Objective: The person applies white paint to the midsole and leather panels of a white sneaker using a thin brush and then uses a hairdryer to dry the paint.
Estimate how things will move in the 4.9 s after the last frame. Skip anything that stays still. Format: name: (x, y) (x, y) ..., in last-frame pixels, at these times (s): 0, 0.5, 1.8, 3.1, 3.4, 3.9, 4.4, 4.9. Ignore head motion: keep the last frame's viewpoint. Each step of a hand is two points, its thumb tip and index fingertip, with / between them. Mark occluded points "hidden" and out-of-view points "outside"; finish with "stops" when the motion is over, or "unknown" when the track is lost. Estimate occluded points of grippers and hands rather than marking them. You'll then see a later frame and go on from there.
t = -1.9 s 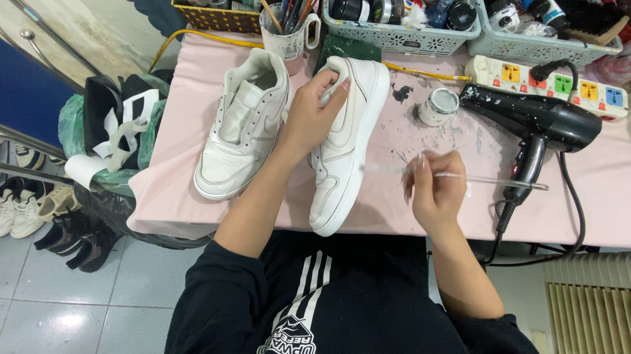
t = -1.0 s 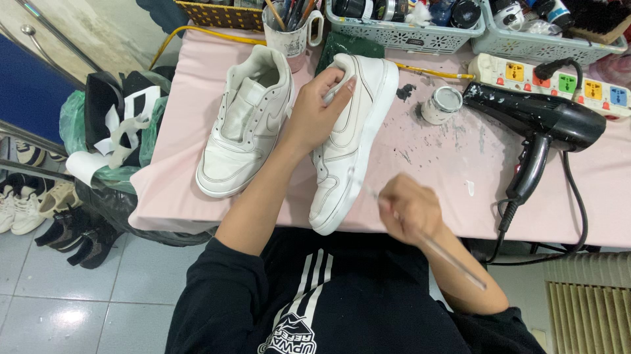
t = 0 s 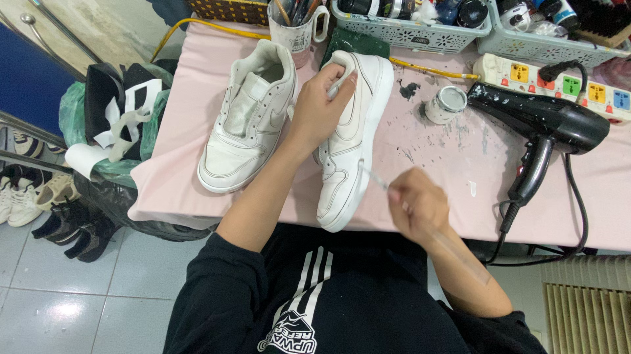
thin clear-handled paintbrush: (424, 222) (454, 185) (435, 173) (443, 175) (449, 166) (475, 161) (456, 175) (492, 165)
left hand: (354, 77)/(351, 82) (356, 79)/(354, 83) (358, 83)/(354, 85) (360, 85)/(362, 89) (360, 86)/(362, 90) (361, 87)/(362, 92) (356, 81)/(357, 86) (336, 67)/(338, 76)
right hand: (392, 185)/(404, 194) (414, 159)/(419, 172) (415, 152)/(422, 161) (418, 151)/(426, 160) (427, 145)/(435, 154) (445, 143)/(451, 150) (437, 153)/(444, 164) (471, 144)/(473, 155)

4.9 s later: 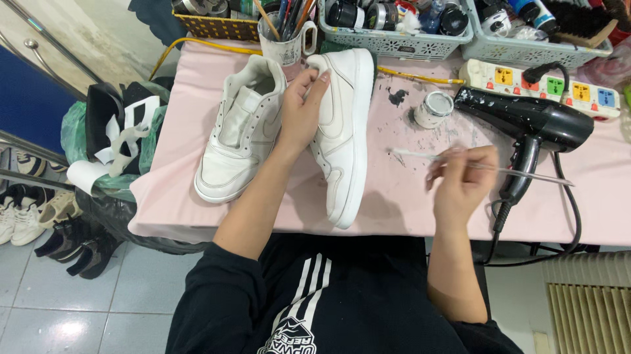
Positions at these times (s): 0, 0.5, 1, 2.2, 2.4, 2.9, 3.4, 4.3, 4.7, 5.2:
thin clear-handled paintbrush: (479, 165) (390, 113) (385, 133) stops
black hairdryer: (530, 122) (530, 122) (534, 123) (567, 28) (560, 22) outside outside (529, 137) (530, 133) (510, 127)
left hand: (326, 76)/(329, 85) (325, 73)/(328, 80) (328, 80)/(334, 91) (329, 84)/(342, 83) (327, 83)/(342, 79) (324, 84)/(337, 77) (327, 85)/(344, 81) stops
right hand: (459, 146)/(462, 156) (392, 112)/(381, 97) (510, 155)/(531, 157) (547, 100)/(573, 76) (538, 91)/(571, 63) (547, 37)/outside (558, 48)/(582, 13) (523, 189)/(534, 159) (520, 179)/(531, 148) (514, 176)/(525, 152)

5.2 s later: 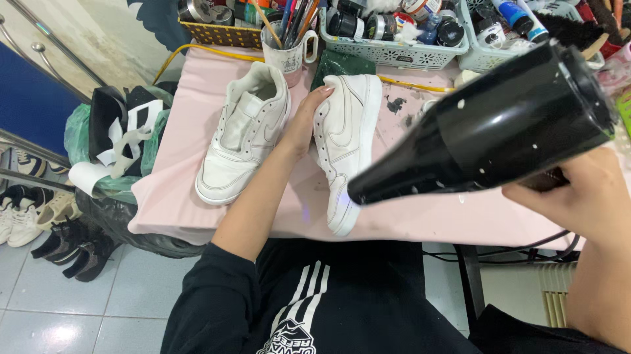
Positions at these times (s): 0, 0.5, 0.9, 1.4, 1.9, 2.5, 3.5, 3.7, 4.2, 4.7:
black hairdryer: (498, 130) (519, 165) (518, 163) (534, 173) (534, 176) (534, 153) (545, 120) (539, 120) outside (482, 4)
left hand: (325, 88)/(344, 87) (327, 90)/(343, 87) (326, 90)/(340, 86) (336, 99)/(340, 105) (337, 98)/(344, 105) (331, 96)/(344, 96) (330, 99)/(342, 95) (329, 98)/(341, 94) (324, 98)/(339, 99) (324, 94)/(338, 94)
right hand: (505, 179)/(514, 156) (512, 206)/(521, 177) (511, 206)/(525, 176) (530, 214)/(542, 191) (528, 206)/(545, 186) (520, 180)/(549, 157) (525, 157)/(554, 139) (529, 162)/(551, 141) (534, 43)/outside (530, 46)/(539, 1)

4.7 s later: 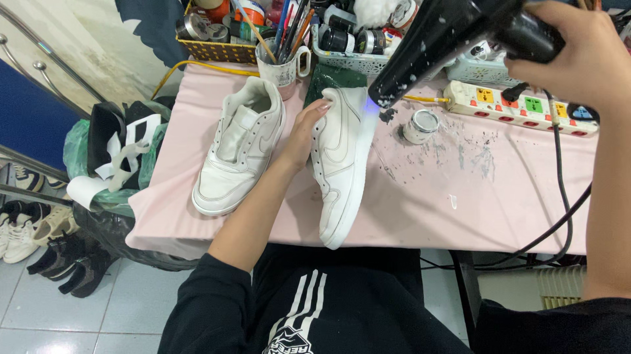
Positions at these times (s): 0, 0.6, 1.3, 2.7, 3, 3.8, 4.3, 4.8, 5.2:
white sneaker: (343, 164) (344, 165) (347, 140) (331, 132) (320, 131) (312, 140) (325, 138) (329, 139) (331, 142)
black hairdryer: (468, 25) (496, 93) (564, 123) (557, 182) (545, 166) (555, 202) (546, 172) (555, 165) (539, 132)
left hand: (323, 108)/(336, 107) (325, 112)/(334, 104) (327, 117)/(326, 73) (256, 142)/(280, 101) (234, 154)/(258, 113) (229, 162)/(251, 128) (251, 168)/(277, 125) (251, 167)/(283, 124) (254, 169)/(290, 123)
right hand: (515, 63)/(520, 21) (513, 144)/(521, 117) (554, 161)/(577, 151) (556, 191)/(616, 173) (539, 188)/(600, 166) (541, 231)/(602, 213) (544, 183)/(617, 165) (530, 189)/(587, 165) (504, 163)/(597, 131)

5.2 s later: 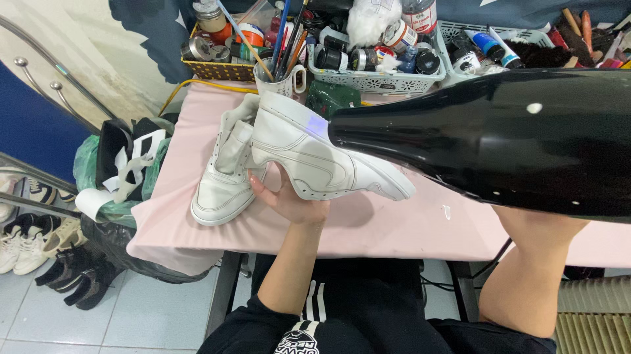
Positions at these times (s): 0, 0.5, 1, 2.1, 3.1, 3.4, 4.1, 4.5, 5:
white sneaker: (323, 153) (326, 155) (307, 149) (297, 143) (324, 142) (337, 141) (342, 147) (334, 145) (327, 143)
black hairdryer: (508, 138) (503, 136) (541, 192) (530, 200) (500, 155) stops
left hand: (251, 179)/(285, 136) (251, 178)/(287, 136) (234, 180)/(263, 136) (222, 165)/(243, 128) (244, 130)/(274, 106) (262, 116)/(295, 98) (336, 113)/(320, 93) (336, 125)/(321, 93) (317, 187)/(316, 180)
right hand: (483, 168)/(559, 134) (473, 167)/(536, 139) (534, 227)/(581, 200) (526, 216)/(567, 207) (468, 179)/(481, 165) (418, 187)/(390, 158) (344, 211)/(369, 184) (345, 198)/(363, 177) (341, 191)/(363, 171)

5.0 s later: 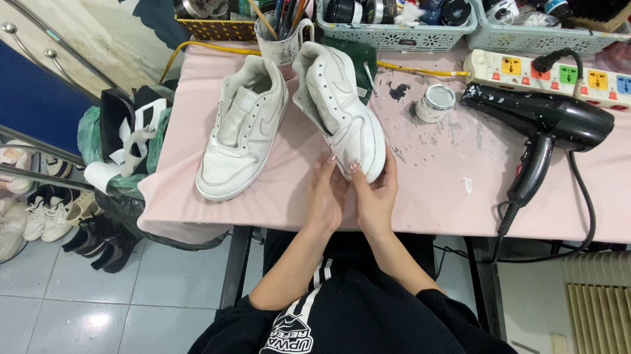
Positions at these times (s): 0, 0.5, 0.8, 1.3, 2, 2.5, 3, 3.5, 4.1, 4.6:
white sneaker: (340, 110) (325, 114) (324, 116) (326, 117) (330, 115) (341, 119) (333, 118) (338, 120) stops
thin clear-handled paintbrush: (382, 110) (382, 110) (382, 110) (427, 72) (511, 80) (475, 80) (493, 80) (497, 93) (464, 198) (439, 221)
left hand: (329, 161)/(328, 152) (329, 149)/(342, 142) (327, 152)/(338, 143) (331, 157)/(330, 144) (318, 131)/(292, 123) (326, 98)/(318, 115) (332, 103)/(327, 111) (331, 110)/(335, 99) (336, 107)/(338, 93) (332, 108)/(334, 92)
right hand: (355, 165)/(381, 142) (356, 178)/(365, 148) (385, 138)/(390, 116) (424, 98)/(407, 97) (499, 69)/(495, 69) (455, 82)/(465, 88) (476, 68)/(480, 83) (504, 74)/(492, 94) (437, 183)/(443, 190) (404, 200)/(415, 201)

